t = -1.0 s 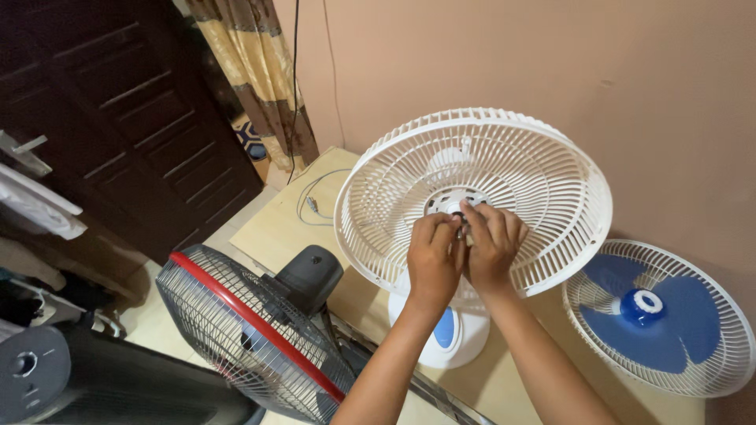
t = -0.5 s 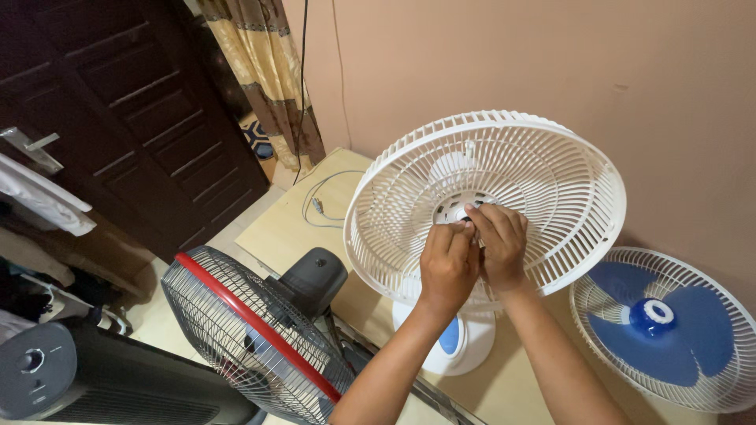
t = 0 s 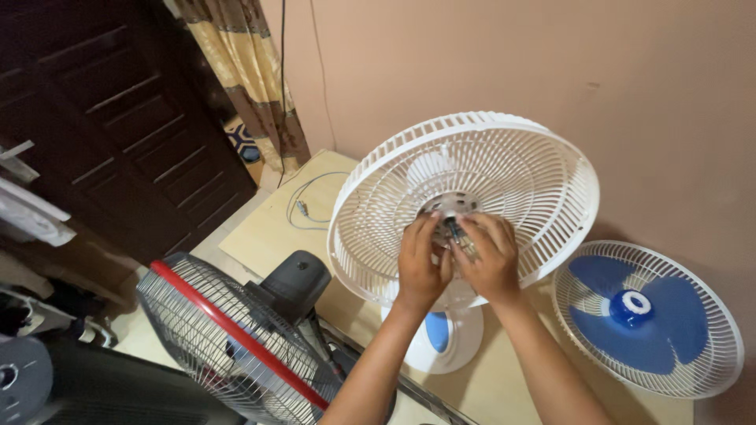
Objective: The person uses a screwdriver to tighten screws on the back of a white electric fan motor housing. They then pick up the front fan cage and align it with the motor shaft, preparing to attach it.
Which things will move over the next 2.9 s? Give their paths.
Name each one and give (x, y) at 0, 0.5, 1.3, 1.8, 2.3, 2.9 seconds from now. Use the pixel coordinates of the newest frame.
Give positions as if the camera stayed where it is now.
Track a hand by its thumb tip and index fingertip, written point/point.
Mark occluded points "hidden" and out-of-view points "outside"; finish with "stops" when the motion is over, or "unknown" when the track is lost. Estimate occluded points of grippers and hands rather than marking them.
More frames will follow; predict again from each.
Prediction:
white plastic lock nut: (637, 302) (637, 302) (637, 302) (644, 308) (651, 294) (522, 287)
left hand: (442, 244)/(437, 210) (449, 229)/(442, 207) (466, 232)/(459, 219) (465, 236)/(450, 220) (456, 243)/(424, 224) (427, 287)/(391, 256)
right hand: (456, 241)/(460, 216) (453, 238)/(456, 230) (618, 308)/(625, 307) (625, 308)/(648, 297) (636, 284)/(666, 280) (508, 301)/(537, 274)

